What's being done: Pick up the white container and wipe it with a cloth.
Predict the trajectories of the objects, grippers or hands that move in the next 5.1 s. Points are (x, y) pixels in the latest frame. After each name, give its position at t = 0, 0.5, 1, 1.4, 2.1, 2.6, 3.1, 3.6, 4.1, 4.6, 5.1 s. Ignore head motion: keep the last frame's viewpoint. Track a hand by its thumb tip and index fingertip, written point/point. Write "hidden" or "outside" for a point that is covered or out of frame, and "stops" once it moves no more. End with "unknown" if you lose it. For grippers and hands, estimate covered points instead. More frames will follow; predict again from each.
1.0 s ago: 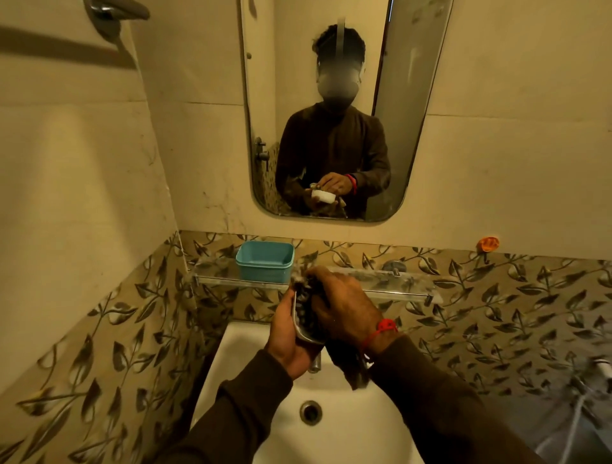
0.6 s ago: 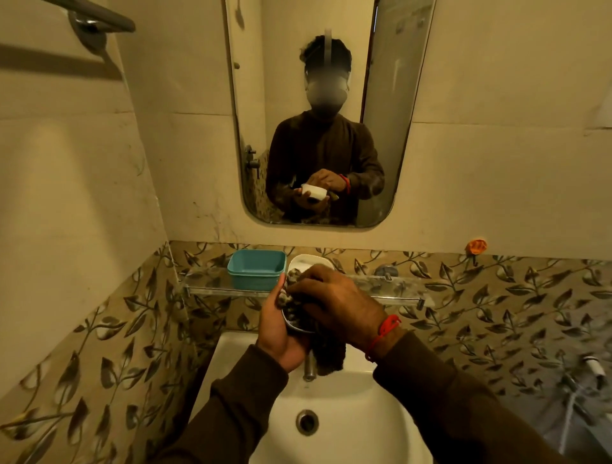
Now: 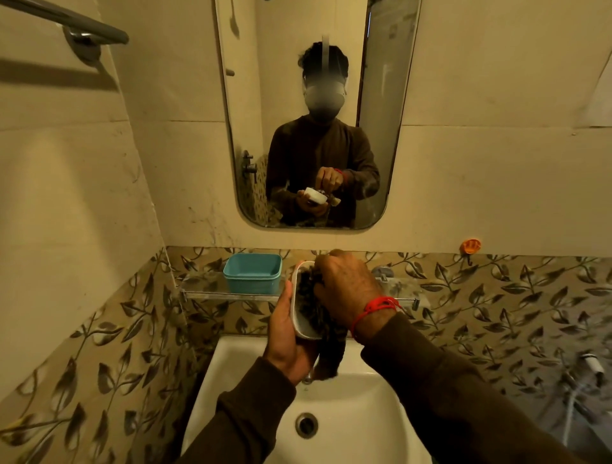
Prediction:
white plastic container: (306, 300) (300, 283) (303, 300) (303, 281) (299, 299) (312, 272) (307, 284) (314, 273) (296, 272) (298, 278) (319, 275)
dark checkered cloth: (323, 320) (304, 315) (330, 322) (318, 327) (326, 314) (319, 335) (331, 304) (326, 335) (333, 313) (364, 337) (358, 331)
left hand: (292, 283)/(323, 277) (281, 267)/(320, 268) (291, 272)/(323, 269) (283, 266)/(313, 269) (291, 271)/(329, 267) (291, 272)/(335, 273) (292, 261)/(319, 255) (291, 264)/(309, 250) (276, 266)/(314, 270) (288, 271)/(272, 253) (309, 289)/(292, 267)
right hand: (321, 275)/(317, 265) (301, 294)/(285, 284) (318, 276)/(314, 259) (306, 285)/(300, 270) (321, 267)/(320, 257) (312, 301)/(300, 290) (330, 253)/(325, 233) (327, 298)/(309, 293) (341, 275)/(322, 270) (338, 300)/(335, 291) (341, 290)/(340, 281)

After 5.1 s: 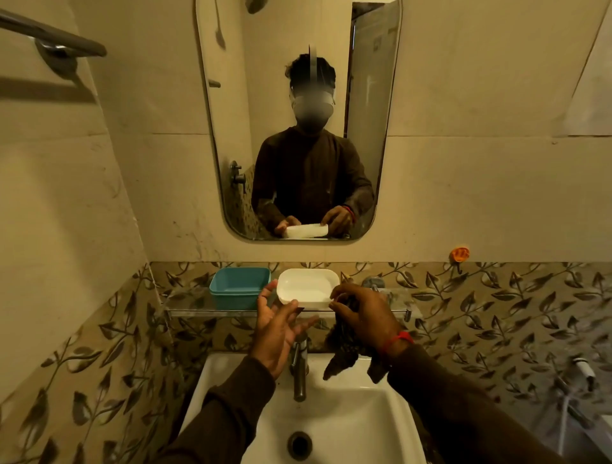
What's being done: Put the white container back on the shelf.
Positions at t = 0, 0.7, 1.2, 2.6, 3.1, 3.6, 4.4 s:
dark checkered cloth: (349, 346) (351, 341) (326, 396) (269, 360) (242, 385) (238, 370) (223, 365)
left hand: (298, 304)/(280, 280) (298, 294)/(285, 277) (299, 360)/(331, 370) (251, 330)/(265, 331) (214, 349)/(241, 355) (225, 352)/(229, 353) (208, 365)/(201, 355)
right hand: (330, 303)/(330, 294) (335, 300)/(331, 289) (311, 340)/(306, 332) (279, 333)/(265, 334) (228, 385)/(235, 346) (238, 353)/(242, 350) (245, 359)/(242, 354)

